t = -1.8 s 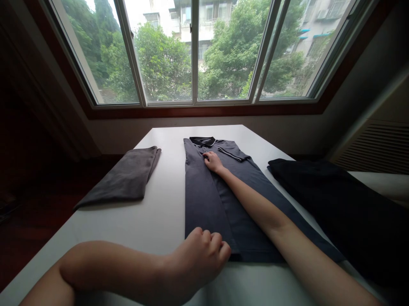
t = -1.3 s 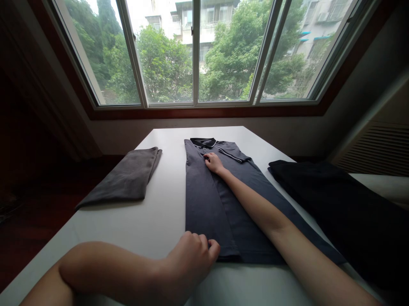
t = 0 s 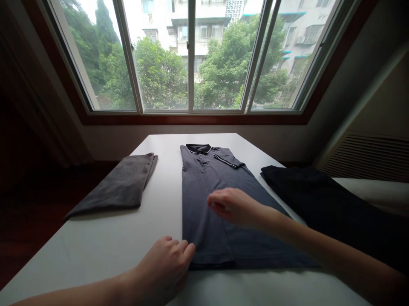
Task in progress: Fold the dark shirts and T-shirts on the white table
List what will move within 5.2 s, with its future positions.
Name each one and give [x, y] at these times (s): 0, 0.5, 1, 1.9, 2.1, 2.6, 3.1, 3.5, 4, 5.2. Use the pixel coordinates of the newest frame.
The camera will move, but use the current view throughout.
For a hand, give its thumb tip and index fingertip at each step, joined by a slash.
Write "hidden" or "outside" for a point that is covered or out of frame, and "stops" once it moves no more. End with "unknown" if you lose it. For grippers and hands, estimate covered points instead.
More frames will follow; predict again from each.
left hand: [181, 269]/[187, 265] [181, 276]/[190, 267] [178, 276]/[187, 267] [177, 279]/[186, 273] [187, 281]/[188, 276] [182, 194]/[179, 197] [185, 166]/[183, 159] [181, 165]/[182, 160] [204, 168]/[198, 162] [200, 162]/[200, 162]
right hand: [216, 205]/[212, 208] [238, 266]/[228, 263] [239, 268]/[228, 267] [239, 266]/[229, 267] [238, 266]/[229, 267] [239, 266]/[227, 266] [237, 266]/[228, 268] [237, 268]/[228, 269] [240, 269]/[230, 273] [240, 273]/[231, 277]

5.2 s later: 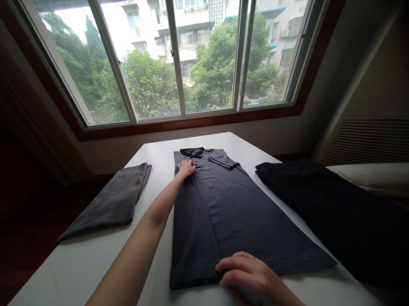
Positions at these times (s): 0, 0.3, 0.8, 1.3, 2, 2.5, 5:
left hand: [193, 166]/[193, 167] [190, 167]/[192, 166] [193, 165]/[193, 164] [192, 167]/[197, 170] [193, 166]/[196, 169] [194, 165]/[196, 169] [229, 156]/[233, 156]

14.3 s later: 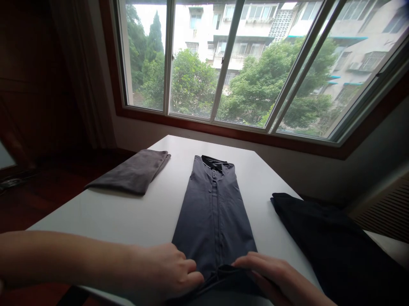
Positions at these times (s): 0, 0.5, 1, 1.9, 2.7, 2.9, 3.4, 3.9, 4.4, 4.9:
dark blue-gray polo shirt: [214, 223] [220, 203] [218, 180] stops
left hand: outside/[193, 292] [200, 184]/[210, 186] [213, 169]/[211, 164] unknown
right hand: [252, 273]/[235, 267] [241, 191]/[235, 193] [225, 170]/[226, 166] [255, 175]/[250, 175] [256, 173]/[246, 172] [254, 172]/[245, 171] [237, 177]/[238, 175] [233, 179]/[234, 177] stops

